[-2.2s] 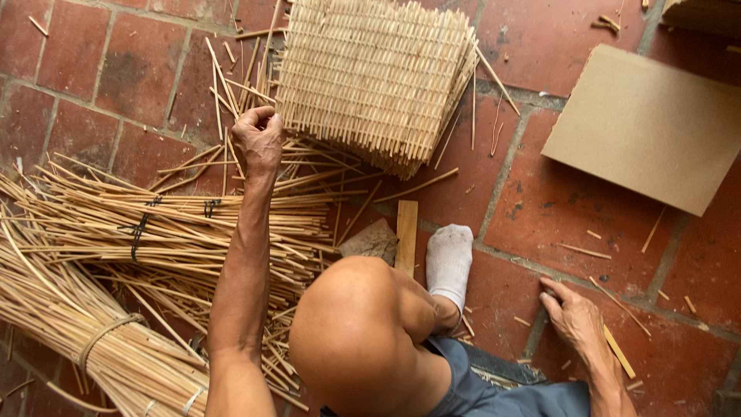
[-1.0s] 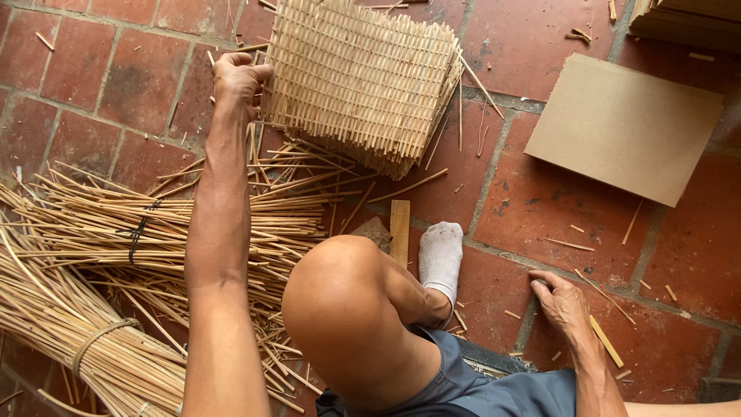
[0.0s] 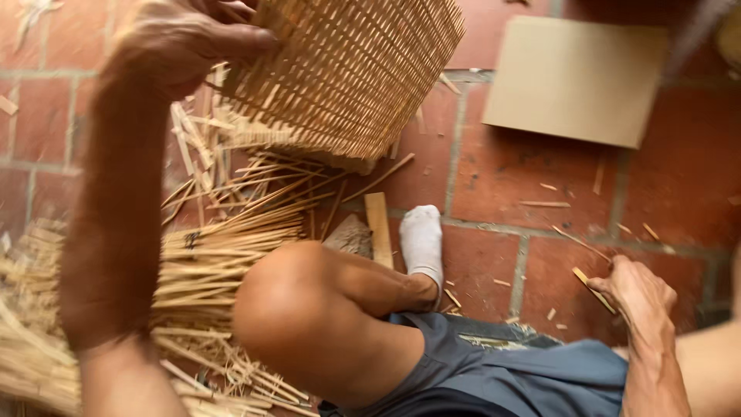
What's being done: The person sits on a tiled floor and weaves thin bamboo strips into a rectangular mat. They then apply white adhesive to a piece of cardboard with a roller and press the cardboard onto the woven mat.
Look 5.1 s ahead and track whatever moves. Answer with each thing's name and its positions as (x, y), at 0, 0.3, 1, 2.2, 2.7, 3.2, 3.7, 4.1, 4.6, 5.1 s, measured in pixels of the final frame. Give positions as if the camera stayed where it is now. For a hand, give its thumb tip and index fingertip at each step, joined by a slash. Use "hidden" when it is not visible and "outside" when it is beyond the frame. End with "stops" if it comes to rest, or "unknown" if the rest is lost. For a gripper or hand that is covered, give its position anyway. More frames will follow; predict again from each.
woven bamboo mat: (353, 58) (467, 68) (580, 224) (528, 203) stops
short flat bamboo stick tool: (594, 291) (583, 268) (738, 272) (640, 183) (642, 184) (563, 171) (553, 174) (538, 167) (530, 163) (502, 167)
left hand: (261, 34)/(256, 19) (408, 5)/(397, 1) (502, 198)/(518, 196) (578, 271)/(604, 232) (580, 271)/(607, 230) (552, 263)/(565, 224) (549, 264)/(558, 225) (537, 259)/(547, 217) (532, 258)/(540, 218) (532, 247)/(552, 220)
right hand: (585, 282)/(610, 275) (587, 283)/(589, 286) (735, 272)/(735, 266) (629, 176)/(625, 172) (631, 179)/(625, 178) (554, 169)/(551, 166) (545, 169)/(541, 169) (532, 164)/(527, 162) (522, 159)/(518, 161) (499, 163)/(493, 161)

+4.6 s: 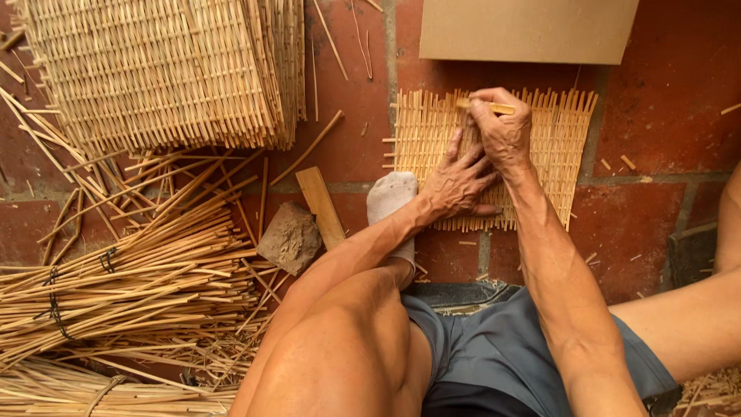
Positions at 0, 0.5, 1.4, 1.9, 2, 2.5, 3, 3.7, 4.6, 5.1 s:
short flat bamboo stick tool: (486, 107) (454, 113) (437, 113) (564, 122) (560, 113) (544, 113) (546, 112) (515, 109) (500, 108) (509, 117)
left hand: (497, 215)/(503, 164) (496, 199)/(517, 165) (500, 201)/(514, 162) (499, 192)/(497, 147) (500, 194)/(500, 145) (502, 200)/(500, 148) (501, 197)/(496, 148) (502, 197)/(493, 150) (495, 188)/(483, 157) (500, 190)/(491, 140)
right hand: (476, 101)/(471, 102) (449, 107)/(442, 104) (431, 104)/(423, 102) (557, 97)/(541, 112) (550, 98)/(539, 110) (536, 101)/(529, 99) (538, 98)/(529, 103) (503, 99)/(496, 103) (499, 120)/(501, 128) (493, 127)/(496, 139)

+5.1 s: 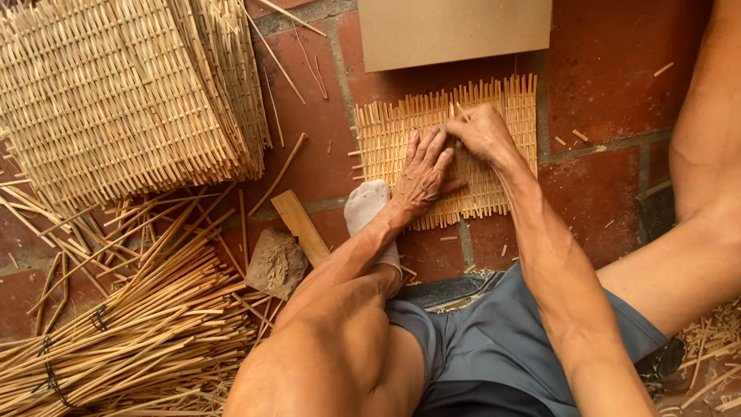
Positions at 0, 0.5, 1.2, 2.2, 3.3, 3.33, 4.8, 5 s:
short flat bamboo stick tool: (461, 112) (471, 114) (465, 184) (482, 198) (473, 197) (472, 197) (476, 190) (480, 190)
left hand: (468, 182)/(450, 137) (443, 150)/(446, 141) (441, 157)/(445, 148) (439, 158)/(447, 141) (443, 146)/(451, 127) (440, 146)/(449, 129) (449, 217)/(444, 203) (448, 236)/(440, 218)
right hand: (449, 124)/(453, 135) (452, 119)/(456, 124) (459, 180)/(469, 197) (468, 208)/(474, 213) (463, 210)/(468, 209) (463, 210)/(469, 210) (466, 198)/(466, 197) (468, 198)/(468, 200)

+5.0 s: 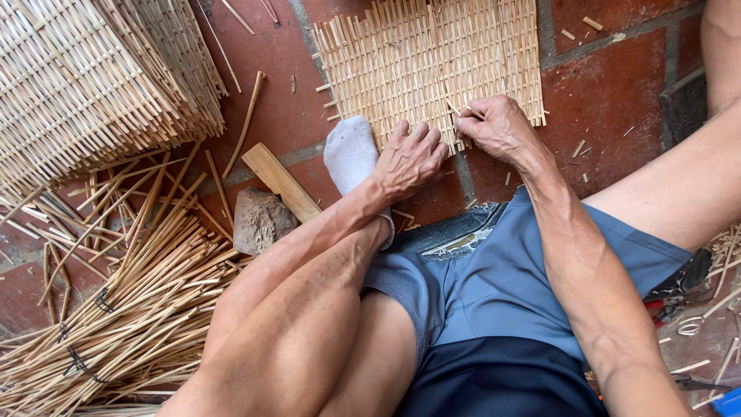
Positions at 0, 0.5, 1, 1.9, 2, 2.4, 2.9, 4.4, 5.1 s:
woven bamboo mat: (434, 67) (434, 67) (434, 67) (434, 67) (434, 67) (434, 67) (434, 67) (415, 64) (406, 83)
short flat bamboo stick tool: (474, 111) (471, 108) (469, 103) (466, 112) (466, 114) (472, 116) (472, 96) (448, 92) (411, 130)
left hand: (442, 171)/(431, 151) (435, 163)/(430, 154) (435, 160)/(432, 153) (439, 158)/(429, 156) (439, 157)/(429, 155) (439, 155)/(430, 155) (438, 158)/(430, 156) (392, 142)/(406, 133) (379, 144)/(393, 141)
right hand: (460, 123)/(461, 125) (460, 114)/(469, 121) (456, 111)/(465, 119) (457, 127)/(462, 123) (458, 131)/(462, 125) (458, 140)/(458, 133) (456, 109)/(458, 109) (411, 108)/(418, 92) (414, 114)/(427, 124)

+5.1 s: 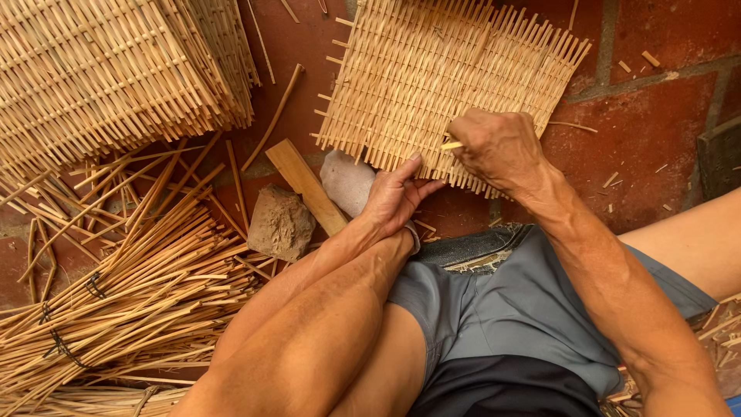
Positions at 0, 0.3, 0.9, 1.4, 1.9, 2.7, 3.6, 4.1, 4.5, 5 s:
woven bamboo mat: (447, 93) (449, 93) (473, 68) (471, 79) (478, 76) (485, 84) (460, 77) (463, 80) (467, 71) (458, 71)
short flat bamboo stick tool: (454, 146) (455, 145) hidden hidden hidden hidden (464, 221) (454, 185) (481, 127) (485, 127)
left hand: (415, 155)/(428, 153) (417, 156)/(428, 153) (423, 145)/(433, 140) (435, 148)/(442, 144) (440, 152)/(444, 151) (442, 154)/(446, 153) (439, 149)/(444, 146) (440, 148)/(444, 150) (448, 152)/(452, 155) (440, 150)/(446, 152)
right hand: (459, 129)/(472, 142) (441, 141)/(457, 146) (483, 142)/(473, 148) (482, 141)/(473, 143) (473, 148)/(466, 148) (482, 141)/(471, 144) (450, 215)/(451, 214) (451, 170)/(456, 169) (471, 139)/(475, 151) (457, 146)/(460, 148)

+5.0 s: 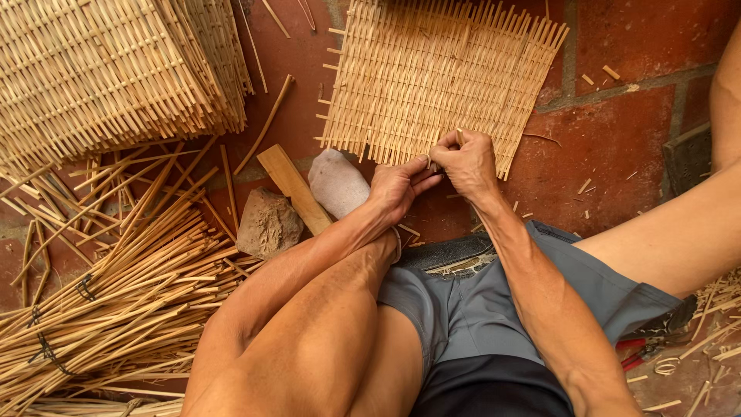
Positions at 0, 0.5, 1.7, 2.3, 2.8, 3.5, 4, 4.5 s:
woven bamboo mat: (438, 85) (439, 85) (447, 88) (449, 89) (450, 90) (446, 89) (455, 90) (455, 86)
short flat bamboo stick tool: (461, 133) (442, 175) (506, 35) (490, 42) (497, 35) (501, 31) (447, 177) (443, 181)
left hand: (421, 156)/(428, 159) (419, 156)/(425, 157) (432, 181)/(429, 179) (432, 179)/(432, 178) (432, 181)/(430, 180) (431, 182)/(430, 180) (415, 127)/(404, 131) (461, 87)/(470, 44)
right hand: (436, 151)/(439, 153) (427, 165)/(427, 166) (489, 41)/(489, 18) (481, 54)/(484, 65) (479, 42)/(492, 46) (483, 34)/(491, 42) (436, 177)/(446, 163) (451, 161)/(452, 167)

